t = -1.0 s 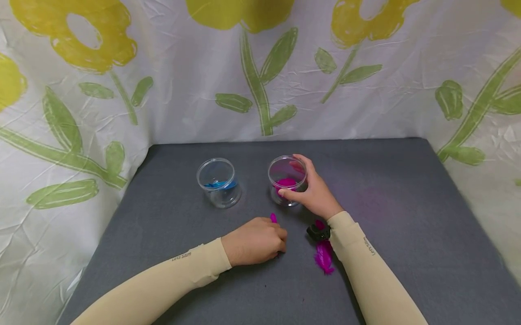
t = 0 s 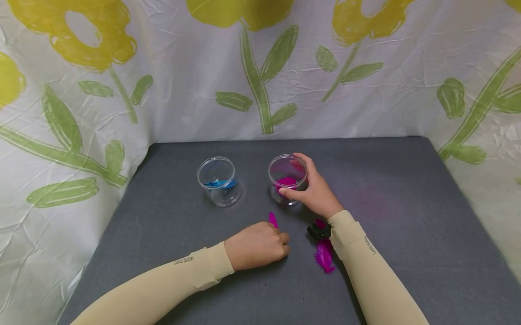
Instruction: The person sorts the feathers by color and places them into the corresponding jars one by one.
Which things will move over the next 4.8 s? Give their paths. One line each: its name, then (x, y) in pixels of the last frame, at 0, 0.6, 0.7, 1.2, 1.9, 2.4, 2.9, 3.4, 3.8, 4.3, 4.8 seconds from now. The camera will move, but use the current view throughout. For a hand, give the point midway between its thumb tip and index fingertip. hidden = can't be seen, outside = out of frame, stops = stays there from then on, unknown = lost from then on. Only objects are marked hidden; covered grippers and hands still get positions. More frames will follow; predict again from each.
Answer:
slim magenta feather: (274, 221) (272, 219) (272, 219) (268, 219) (275, 220) (271, 184) (285, 171) (287, 168) (286, 169) hidden hidden
left hand: (275, 247) (279, 248) (280, 248) (282, 247) (277, 228) (274, 189) (277, 168) (279, 165) (278, 166) (280, 171) (278, 176)

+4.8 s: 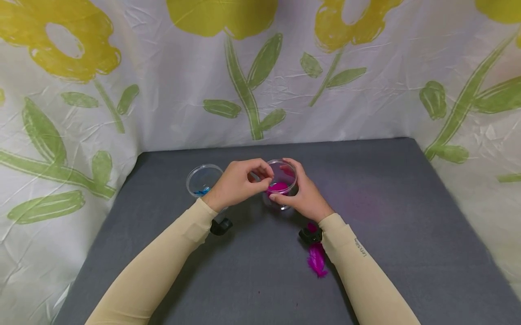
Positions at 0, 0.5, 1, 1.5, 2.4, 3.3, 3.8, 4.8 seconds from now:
broad fluffy magenta feather: (316, 255) (316, 255) (316, 255) (316, 255) hidden (319, 249) (319, 250) (304, 258)
left hand: (267, 181) (272, 193) (296, 232) (312, 264) (318, 271) (313, 273) (312, 273) (308, 268)

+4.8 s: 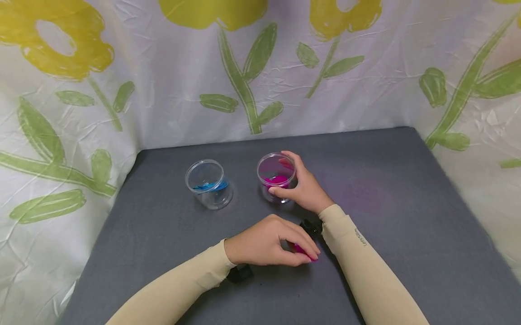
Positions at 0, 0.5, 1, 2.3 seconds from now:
broad fluffy magenta feather: (303, 250) (290, 224) (272, 171) (272, 165)
left hand: (307, 260) (287, 220) (262, 161) (269, 158)

